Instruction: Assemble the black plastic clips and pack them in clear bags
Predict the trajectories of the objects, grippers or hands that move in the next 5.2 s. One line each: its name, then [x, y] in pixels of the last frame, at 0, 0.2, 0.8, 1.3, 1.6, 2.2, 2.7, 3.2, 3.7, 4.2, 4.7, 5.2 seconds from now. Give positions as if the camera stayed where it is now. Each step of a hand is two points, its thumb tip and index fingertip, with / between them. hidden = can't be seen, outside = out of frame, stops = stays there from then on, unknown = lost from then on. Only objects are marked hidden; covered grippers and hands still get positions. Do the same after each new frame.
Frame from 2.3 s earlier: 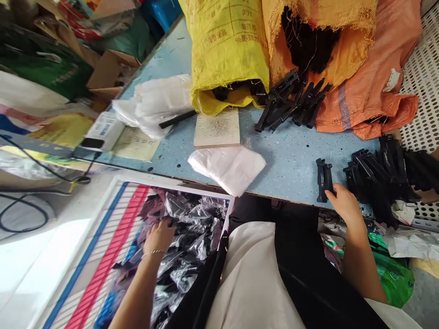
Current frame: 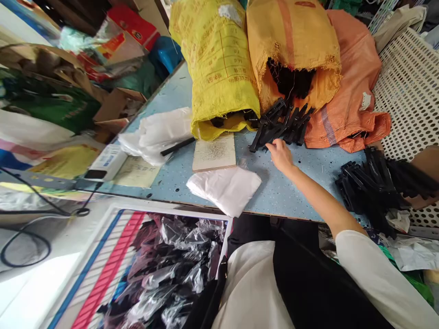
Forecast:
black plastic clip: hidden hidden [290, 200] [295, 192] [298, 196] [320, 189] stops
black plastic clip: hidden hidden hidden hidden hidden [303, 167] [304, 178] [295, 186] [308, 177] stops
black plastic clip: hidden hidden hidden hidden hidden hidden hidden hidden [304, 138] [300, 181] [281, 181] [292, 181]
right hand: [273, 151]/[267, 147] [267, 143]/[264, 142] [296, 192]/[297, 186] [284, 219]/[291, 216] [296, 153]/[296, 155] [308, 176]/[301, 185] [295, 173]/[297, 179] [297, 146]/[296, 150] [299, 154]/[304, 146] [301, 166]/[299, 171] [279, 174]/[281, 178] [290, 151]/[285, 157]

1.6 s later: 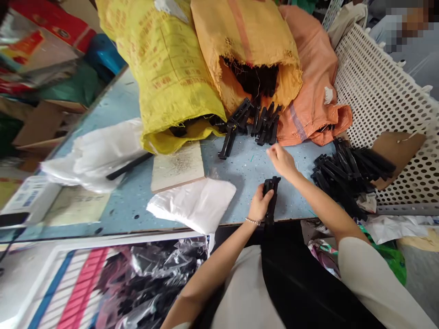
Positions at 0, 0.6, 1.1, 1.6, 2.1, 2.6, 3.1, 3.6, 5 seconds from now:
black plastic clip: [270, 201] [280, 197] stops
black plastic clip: hidden [264, 173] [259, 190] [264, 192] [270, 184] stops
black plastic clip: hidden hidden hidden hidden [271, 139] [266, 188] [251, 189] [264, 197] [264, 197]
black plastic clip: hidden hidden hidden hidden hidden hidden hidden [257, 149] [246, 186]
left hand: [273, 190]/[268, 184] [262, 171]/[269, 166] [263, 176]/[266, 181] [265, 184]/[260, 179] [264, 168]/[258, 160] [269, 179]/[269, 188] [255, 182]/[249, 178] [246, 173]/[251, 168] [254, 175]/[259, 180]
right hand: [267, 155]/[269, 156] [281, 177]/[276, 187] [264, 178]/[270, 182] [267, 147]/[268, 151] [270, 155]/[275, 146] [270, 170]/[271, 173] [250, 180]/[255, 183] [261, 154]/[257, 160] [257, 216]/[259, 207]

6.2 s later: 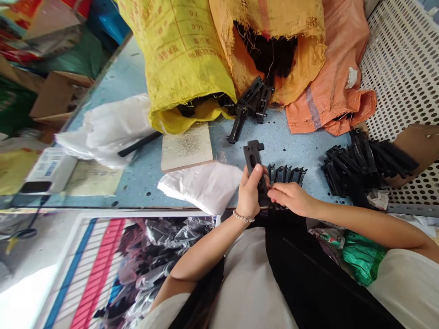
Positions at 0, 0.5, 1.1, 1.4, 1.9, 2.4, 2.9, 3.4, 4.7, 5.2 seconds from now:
black plastic clip: [256, 171] [257, 172] [256, 174] [258, 180] [261, 178] stops
black plastic clip: [237, 125] [237, 125] [237, 125] [237, 125] [238, 116] [265, 167] [274, 190] [262, 183] [283, 195] [327, 174]
left hand: [263, 163]/[265, 165] [262, 164]/[263, 166] [258, 166]/[256, 168] [255, 173]/[251, 163] [251, 141]/[249, 130] [260, 163]/[268, 164] [281, 182]/[277, 187] [261, 180]/[264, 186] [268, 193]/[275, 196] [280, 200]/[289, 195]
right hand: [266, 197]/[273, 203] [265, 190]/[269, 200] [273, 191]/[273, 192] [295, 180]/[296, 167] [297, 169]/[298, 165] [289, 164]/[286, 156] [283, 170]/[289, 174] [264, 208]/[268, 215] [295, 208]/[294, 196] [326, 187]/[319, 189]

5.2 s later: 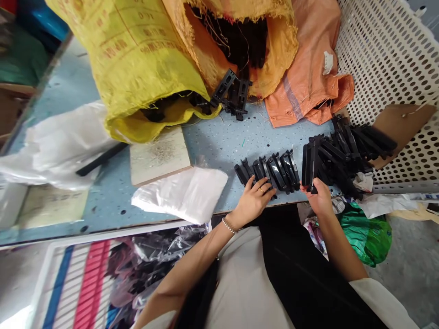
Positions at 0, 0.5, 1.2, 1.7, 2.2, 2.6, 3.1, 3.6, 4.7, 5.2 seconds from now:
black plastic clip: [246, 174] [246, 174] [246, 174] [246, 174] [246, 174] [246, 174] [246, 174] [241, 182] [224, 209] [223, 199]
black plastic clip: [311, 165] [255, 175] [214, 210] [225, 208] [218, 204] [207, 197] [146, 300] hidden hidden hidden
clear plastic bag: hidden [199, 194] [195, 203] [199, 200] [196, 202] [207, 194] [154, 295] hidden hidden hidden
clear plastic bag: hidden hidden hidden hidden hidden hidden hidden hidden [192, 208] [202, 185]
left hand: [268, 198]/[276, 191] [203, 195]/[204, 199] [193, 195]/[193, 191] [183, 205]/[198, 199] [185, 212]/[194, 190] [212, 227]/[221, 205] [142, 286]/[154, 277] unknown
right hand: [312, 179]/[306, 182] [267, 192]/[260, 193] [236, 209]/[233, 220] [239, 208]/[234, 218] [233, 201]/[220, 215] [226, 201]/[226, 210] [227, 230]/[209, 231] [249, 164]/[240, 165] [231, 217]/[235, 218] [228, 216]/[229, 222]

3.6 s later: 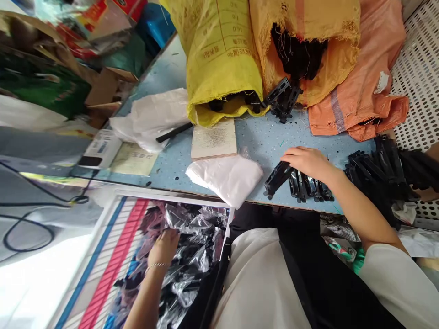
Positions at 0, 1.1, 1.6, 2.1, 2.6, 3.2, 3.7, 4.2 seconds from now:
black plastic clip: [298, 185] [298, 185] [298, 185] [298, 185] [283, 184] [282, 191] [268, 198] [266, 195]
black plastic clip: [278, 178] [257, 198] [262, 188] [210, 206] hidden hidden hidden hidden
clear plastic bag: hidden [237, 189] [252, 171] [212, 204] hidden hidden hidden hidden
right hand: [289, 163]/[280, 163] [265, 207]/[266, 210] [267, 204]/[263, 211] [270, 206]/[259, 200] [292, 174]/[285, 173] [286, 204]/[283, 207] [273, 211]/[272, 212] [268, 202]/[263, 210]

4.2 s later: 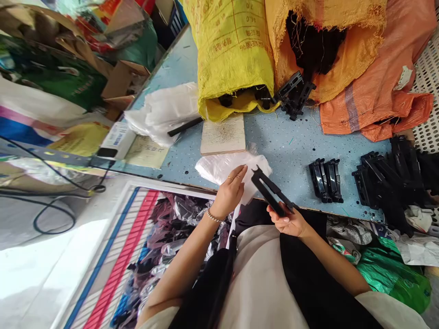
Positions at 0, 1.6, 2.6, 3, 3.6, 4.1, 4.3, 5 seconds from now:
black plastic clip: [333, 181] [333, 181] [333, 181] [333, 181] [333, 181] [333, 181] [333, 181] [317, 172]
black plastic clip: [319, 181] [293, 177] [274, 198] [283, 191] [267, 197] [280, 188] [269, 185] hidden
clear plastic bag: hidden hidden [247, 184] [251, 180] [243, 188] [267, 167] [268, 182] hidden
right hand: [275, 201]/[269, 208] [298, 189]/[289, 185] [279, 211]/[281, 213] [292, 204]/[284, 207] [275, 207]/[271, 207] [282, 203]/[274, 208] [270, 205]/[274, 209] [321, 178]/[313, 171]

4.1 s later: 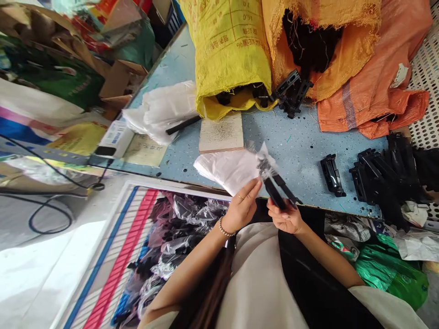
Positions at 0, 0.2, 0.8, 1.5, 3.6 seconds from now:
black plastic clip: [332, 175] [332, 175] [315, 169] [307, 174] hidden
black plastic clip: [277, 184] [267, 181] hidden hidden hidden
clear plastic bag: [265, 164] [266, 178] hidden hidden hidden
left hand: [252, 199]/[262, 185] [268, 212]/[284, 199] unknown
right hand: [280, 198]/[272, 204] [268, 201]/[272, 205] [319, 175]/[311, 168] [312, 183]/[314, 180] [295, 187]/[291, 184]

